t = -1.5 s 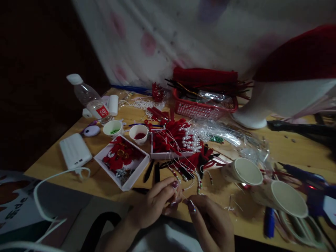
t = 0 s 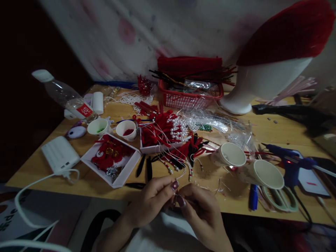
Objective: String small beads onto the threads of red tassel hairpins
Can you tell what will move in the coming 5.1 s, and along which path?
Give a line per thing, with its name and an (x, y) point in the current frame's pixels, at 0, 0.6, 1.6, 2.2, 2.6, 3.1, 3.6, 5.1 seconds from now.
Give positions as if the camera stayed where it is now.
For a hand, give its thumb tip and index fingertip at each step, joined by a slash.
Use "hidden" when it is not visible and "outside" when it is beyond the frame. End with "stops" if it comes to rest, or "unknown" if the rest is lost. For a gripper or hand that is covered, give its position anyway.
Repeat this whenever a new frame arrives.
beaded white tassel thread: (180, 178) (180, 178) (181, 177) (185, 179) (190, 175) (194, 173) (203, 176) (196, 177)
left hand: (178, 182)/(172, 199) (177, 184)/(169, 200) (181, 185)/(174, 196) (146, 166)/(143, 184) (172, 167)/(166, 175) (193, 149)/(189, 149) (186, 130)/(181, 130) (198, 134)/(197, 133)
right hand: (179, 198)/(176, 211) (178, 202)/(180, 213) (181, 195)/(179, 196) (201, 185)/(199, 187) (207, 182)/(205, 180) (216, 184)/(214, 175) (217, 185)/(213, 176) (223, 188)/(217, 179)

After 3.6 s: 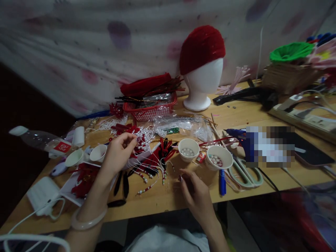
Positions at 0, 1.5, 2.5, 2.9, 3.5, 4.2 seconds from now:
small spool of white thread: hidden hidden (144, 174) (132, 189) (146, 175) (150, 174)
left hand: (138, 140)/(138, 140) (162, 138)/(162, 138) (136, 166)/(140, 165) (127, 180)/(130, 180) (148, 189)/(153, 193) (118, 184)/(124, 191)
right hand: (183, 180)/(179, 172) (188, 181)/(181, 174) (166, 182)/(155, 175) (131, 184)/(130, 192) (142, 172)/(145, 174) (147, 169)/(153, 172)

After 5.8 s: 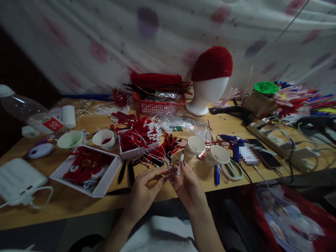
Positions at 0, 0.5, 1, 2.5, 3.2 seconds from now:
small spool of white thread: (180, 166) (178, 164) (177, 164) (175, 170) (186, 168)
left hand: (166, 177)/(168, 171) (163, 175)/(169, 173) (153, 172)/(156, 176) (108, 174)/(107, 173) (82, 176)/(73, 175)
right hand: (181, 163)/(178, 163) (180, 163)/(178, 165) (176, 164)/(176, 164) (176, 169)/(171, 169) (182, 168)/(182, 159)

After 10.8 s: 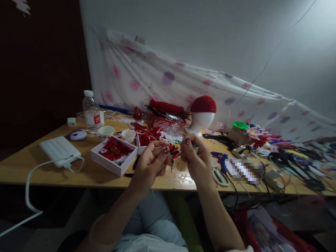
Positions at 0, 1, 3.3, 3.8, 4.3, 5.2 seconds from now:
left hand: (173, 149)/(167, 147) (137, 164)/(135, 158) (137, 192)/(141, 183) (131, 189)/(135, 191) (123, 184)/(119, 194) (121, 175)/(116, 174)
right hand: (185, 139)/(185, 148) (226, 148)/(224, 153) unknown

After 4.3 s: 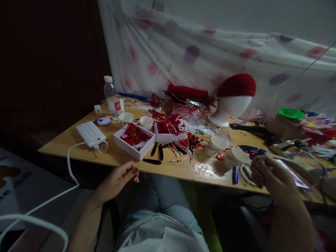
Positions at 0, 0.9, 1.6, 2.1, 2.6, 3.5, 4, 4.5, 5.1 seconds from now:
small spool of white thread: hidden hidden (239, 171) (242, 174) (215, 176) hidden hidden (215, 181) hidden
left hand: (141, 169)/(138, 177) (139, 161)/(135, 159) (139, 167)/(133, 155) (146, 160)/(137, 153) (187, 172)/(180, 173) (184, 174)/(178, 180) (179, 165)/(166, 166) (168, 164)/(155, 166) (110, 152)/(104, 154)
right hand: (252, 158)/(258, 165) (248, 188)/(247, 193) (241, 173)/(237, 182) (241, 175)/(241, 188) (213, 174)/(209, 186) (203, 171)/(199, 180) (198, 183)/(187, 196) (212, 176)/(208, 182) (247, 184)/(244, 194)

